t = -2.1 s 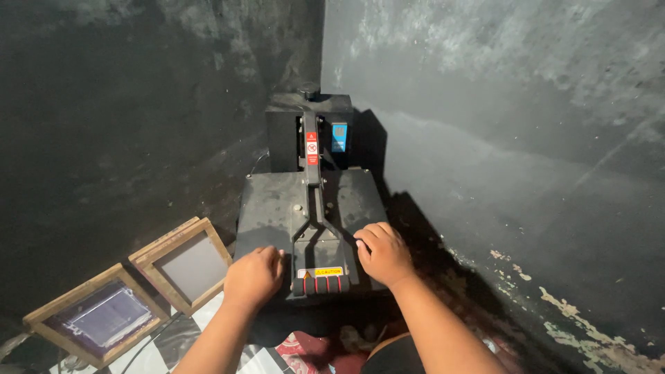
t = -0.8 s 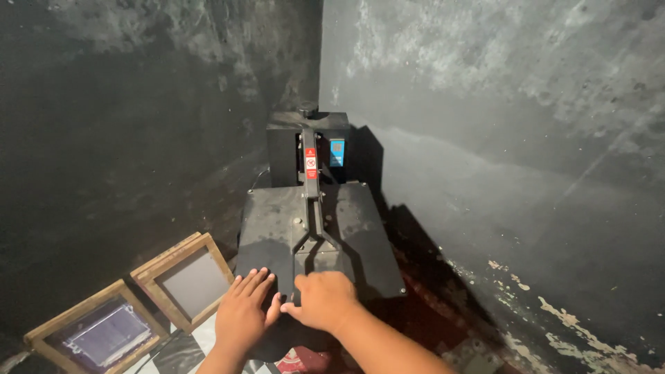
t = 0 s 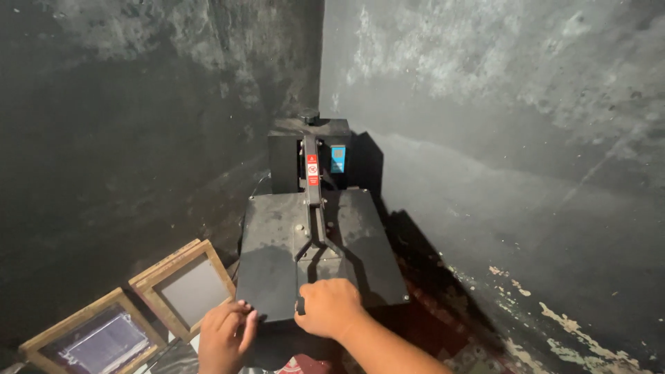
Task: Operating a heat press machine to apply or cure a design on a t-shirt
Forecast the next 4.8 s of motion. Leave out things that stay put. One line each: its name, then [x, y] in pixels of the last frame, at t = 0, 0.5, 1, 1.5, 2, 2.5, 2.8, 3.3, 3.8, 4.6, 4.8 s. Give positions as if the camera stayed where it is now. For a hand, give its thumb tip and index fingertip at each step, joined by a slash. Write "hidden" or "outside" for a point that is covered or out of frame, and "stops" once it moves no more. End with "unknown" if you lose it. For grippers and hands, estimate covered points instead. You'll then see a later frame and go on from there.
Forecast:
left hand: [254, 313]/[248, 319] [245, 332]/[263, 276] [242, 311]/[251, 274] [240, 317]/[254, 289] [256, 303]/[261, 303] [257, 304]/[262, 301] [254, 304]/[259, 298] [259, 304]/[261, 302] [256, 303]/[262, 292] [254, 305]/[261, 303] [260, 305]/[257, 298]
right hand: [301, 311]/[313, 306] [297, 307]/[313, 303] [321, 285]/[301, 249] [324, 283]/[303, 274] [310, 296]/[311, 316] [304, 292]/[324, 297] [305, 290]/[305, 283] [312, 286]/[313, 294] [308, 288]/[313, 293] [303, 290]/[320, 302] [304, 333]/[324, 300]

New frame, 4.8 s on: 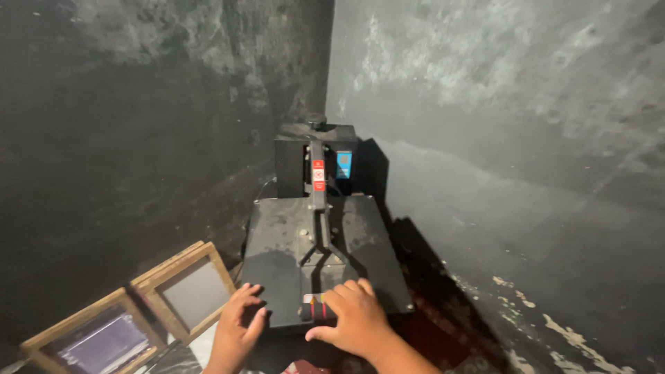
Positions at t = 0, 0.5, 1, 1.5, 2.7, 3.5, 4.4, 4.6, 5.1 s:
black heat press lid with lever handle: [321, 253] [323, 253] [323, 254] [323, 254] [323, 253] [332, 196] stops
left hand: [263, 310]/[261, 303] [263, 310]/[264, 307] [259, 310]/[263, 296] [258, 312]/[263, 297] [245, 306]/[256, 295] [239, 190]/[245, 193] [291, 303]/[282, 277] [292, 304]/[283, 278] [288, 308]/[282, 283]
right hand: [307, 341]/[328, 307] [336, 321]/[331, 308] [341, 319]/[332, 307] [340, 320]/[333, 308] [410, 298]/[400, 287] [429, 186]/[418, 186] [359, 291]/[347, 266] [360, 293]/[347, 267] [361, 296]/[348, 273]

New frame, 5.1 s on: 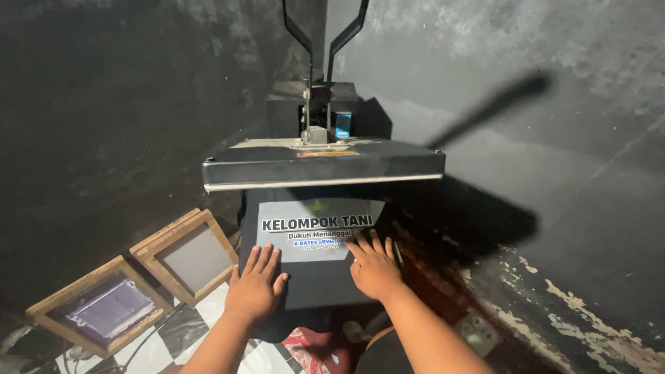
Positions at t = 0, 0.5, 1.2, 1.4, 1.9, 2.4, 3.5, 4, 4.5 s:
black heat press lid with lever handle: [323, 161] [323, 161] [323, 161] [323, 161] [323, 161] [323, 161] [323, 152] [325, 167] [321, 216]
left hand: [284, 275]/[277, 251] [281, 280]/[276, 255] [280, 279]/[276, 253] [280, 279]/[276, 252] [279, 278]/[274, 253] [278, 278]/[272, 253] [219, 142]/[204, 178] [221, 160]/[199, 196] [233, 257]/[222, 291]
right hand: [358, 264]/[345, 241] [358, 264]/[344, 243] [358, 264]/[344, 241] [358, 264]/[345, 241] [356, 263]/[344, 241] [356, 264]/[346, 239] [428, 138]/[435, 147] [432, 155]/[442, 177] [413, 251]/[419, 261]

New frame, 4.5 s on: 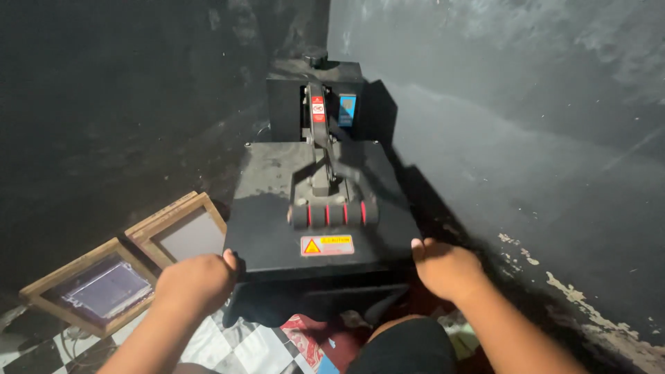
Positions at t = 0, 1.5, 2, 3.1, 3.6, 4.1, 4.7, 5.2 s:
left hand: [229, 250]/[217, 284] [264, 253]/[249, 224] [290, 247]/[277, 225] stops
right hand: [417, 246]/[422, 255] [380, 244]/[380, 220] [354, 234]/[357, 215] [359, 235]/[363, 226] stops

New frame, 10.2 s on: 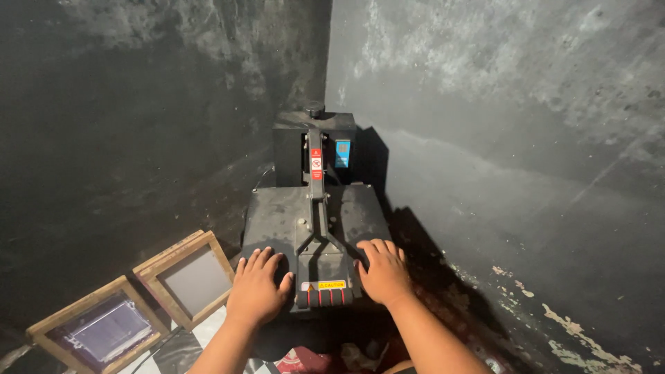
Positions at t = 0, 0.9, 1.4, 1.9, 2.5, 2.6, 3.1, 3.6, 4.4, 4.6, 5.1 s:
left hand: [290, 276]/[280, 257] [291, 274]/[281, 256] [290, 274]/[281, 261] [288, 276]/[278, 270] [288, 275]/[280, 266] [287, 275]/[279, 266] [272, 281]/[282, 252] [262, 286]/[276, 262] [282, 280]/[280, 275] [275, 279]/[279, 267] [264, 283]/[276, 251]
right hand: [359, 263]/[358, 247] [358, 261]/[359, 248] [359, 263]/[360, 253] [359, 263]/[360, 255] [359, 263]/[360, 256] [360, 262]/[360, 256] [374, 255]/[359, 234] [377, 260]/[363, 250] [368, 274]/[364, 282] [352, 267]/[378, 278] [383, 261]/[368, 249]

